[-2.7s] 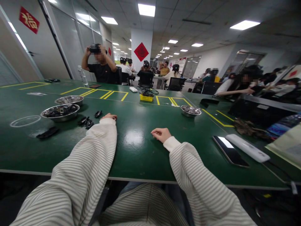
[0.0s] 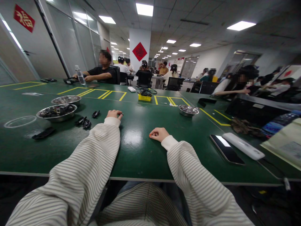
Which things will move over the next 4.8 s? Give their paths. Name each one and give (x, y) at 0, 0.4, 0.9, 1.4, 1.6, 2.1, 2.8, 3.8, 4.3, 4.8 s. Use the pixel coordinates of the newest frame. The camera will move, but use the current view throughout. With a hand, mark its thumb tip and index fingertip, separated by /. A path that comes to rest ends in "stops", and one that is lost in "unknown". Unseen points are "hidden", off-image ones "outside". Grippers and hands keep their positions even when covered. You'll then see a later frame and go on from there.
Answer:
small black and red component: hidden (143, 130) (145, 135) (145, 133) (144, 133) (145, 132) (145, 131) (144, 128) (116, 114) hidden
left hand: (122, 116)/(121, 114) (145, 132)/(146, 129) (147, 138)/(147, 136) (146, 135)/(146, 133) (147, 135)/(147, 133) (147, 134)/(146, 132) (148, 133)/(147, 131) (146, 129)/(145, 127) (119, 115)/(117, 113) (115, 119)/(115, 118)
right hand: (150, 137)/(150, 136) (151, 137)/(150, 136) (150, 137)/(150, 135) (150, 136)/(149, 134) (150, 135)/(150, 134) (150, 134)/(149, 132) (150, 133)/(149, 131) (151, 131)/(149, 129) (151, 132)/(149, 132) (151, 134)/(148, 134)

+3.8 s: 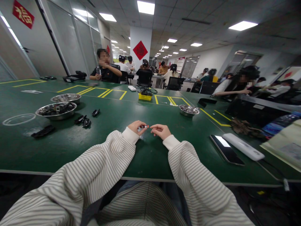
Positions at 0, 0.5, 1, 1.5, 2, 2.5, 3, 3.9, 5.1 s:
small black and red component: (145, 127) (116, 113) hidden hidden hidden (110, 117) (110, 117) (143, 128) (145, 132)
left hand: (146, 128)/(146, 126) (119, 114)/(117, 112) (115, 118)/(115, 117) (115, 119)/(115, 114) (118, 119)/(117, 118) (147, 134)/(150, 132) (131, 121)/(130, 118) (142, 129)/(142, 127) (147, 135)/(146, 133)
right hand: (152, 131)/(150, 128) (152, 132)/(150, 132) (151, 134)/(149, 134) (151, 134)/(149, 134) (151, 133)/(149, 134) (152, 130)/(151, 131) (149, 136)/(148, 133) (149, 137)/(150, 136) (150, 135)/(149, 134)

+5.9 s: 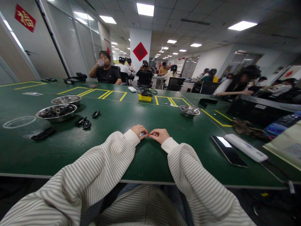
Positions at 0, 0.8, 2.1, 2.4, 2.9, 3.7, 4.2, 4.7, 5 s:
small black and red component: (145, 134) (144, 134) hidden hidden (108, 119) (124, 122) (134, 124) (143, 136) (143, 135)
left hand: (147, 136)/(146, 134) (146, 137)/(148, 134) (113, 120)/(113, 117) (114, 120)/(114, 118) (141, 130)/(140, 129) (112, 122)/(113, 119) (135, 126)/(137, 122) (145, 138)/(145, 136) (144, 137)/(145, 135)

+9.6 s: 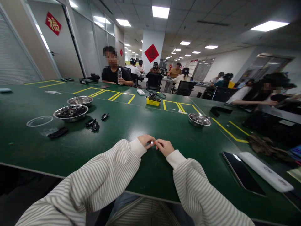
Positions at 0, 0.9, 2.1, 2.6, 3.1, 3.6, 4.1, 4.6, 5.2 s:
small black and red component: (151, 143) (122, 125) hidden (123, 128) (123, 128) (131, 130) (138, 132) (152, 143) (152, 144)
left hand: (153, 144)/(154, 142) (124, 125)/(125, 123) (126, 127)/(126, 125) (149, 138)/(152, 135) (148, 140)/(149, 132) (127, 127)/(130, 125) (139, 133)/(141, 130) (152, 145)/(155, 141) (153, 145)/(154, 143)
right hand: (156, 144)/(155, 147) (155, 146)/(154, 146) (155, 147)/(154, 147) (159, 143)/(156, 142) (159, 146)/(156, 142) (159, 146)/(158, 145) (162, 143)/(160, 142) (159, 145)/(158, 144) (158, 146)/(157, 145)

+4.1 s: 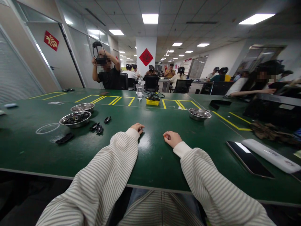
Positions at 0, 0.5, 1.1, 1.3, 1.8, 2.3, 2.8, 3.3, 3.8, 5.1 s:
small black and red component: (142, 130) (156, 138) (156, 139) (156, 139) (156, 139) (156, 139) (155, 137) stops
left hand: (142, 131)/(144, 128) (157, 141)/(159, 137) (157, 141)/(158, 139) (157, 141)/(158, 139) (157, 142)/(158, 139) (157, 141)/(157, 139) (156, 140)/(155, 138) (157, 139)/(157, 137) (158, 139)/(157, 137) (158, 141)/(160, 136)

